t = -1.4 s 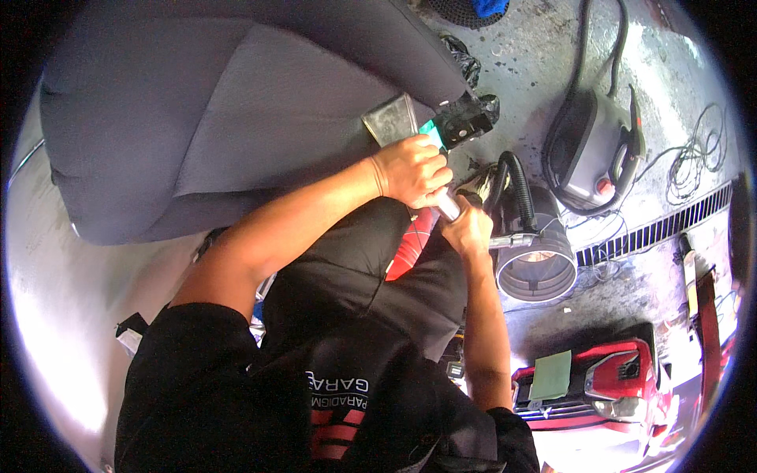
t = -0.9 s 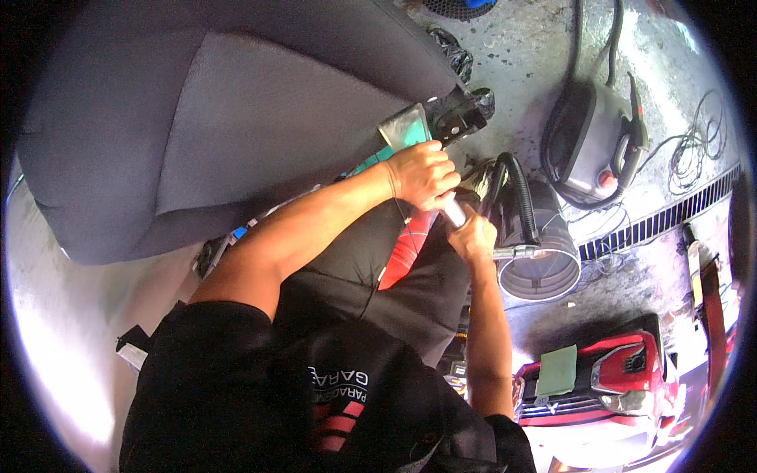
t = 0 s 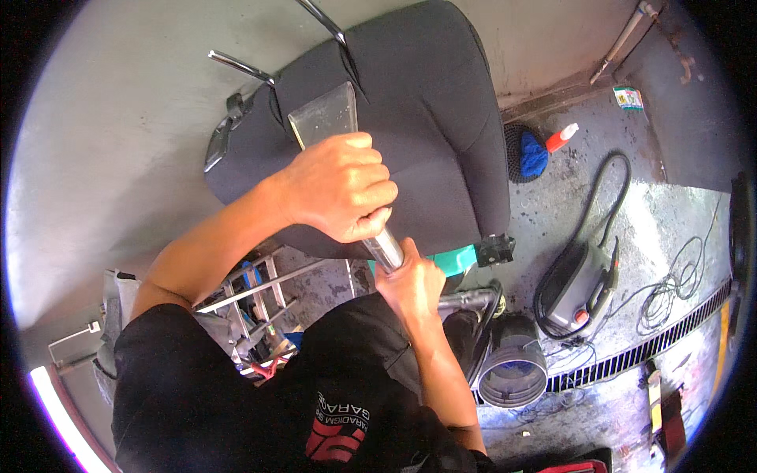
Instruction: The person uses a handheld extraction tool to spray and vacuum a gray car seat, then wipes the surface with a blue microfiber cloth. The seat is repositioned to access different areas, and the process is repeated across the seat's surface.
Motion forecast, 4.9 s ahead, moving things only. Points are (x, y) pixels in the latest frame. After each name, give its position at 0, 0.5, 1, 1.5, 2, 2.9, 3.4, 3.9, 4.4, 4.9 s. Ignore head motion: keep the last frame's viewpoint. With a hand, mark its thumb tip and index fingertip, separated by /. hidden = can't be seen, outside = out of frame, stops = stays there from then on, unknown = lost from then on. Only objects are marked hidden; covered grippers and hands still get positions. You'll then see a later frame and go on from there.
metal extraction wand with clear nozzle: (375, 236) (430, 278) (423, 282) (437, 297) (451, 313) (333, 250) (400, 290) (414, 296) (430, 311) (440, 322)
left hand: (384, 213)/(369, 202) (434, 258)/(426, 250) (428, 263)/(423, 256) (444, 279)/(438, 274) (459, 299)/(456, 293) (329, 227)/(317, 223) (395, 272)/(387, 263) (413, 280)/(408, 273) (433, 295)/(429, 289) (443, 311)/(439, 304)
right hand: (381, 268)/(400, 260) (426, 295)/(439, 289) (421, 297)/(433, 294) (435, 311)/(446, 304) (447, 332)/(457, 329) (358, 282)/(372, 272) (404, 310)/(416, 303) (415, 315)/(427, 308) (429, 328)/(440, 322) (439, 348)/(450, 346)

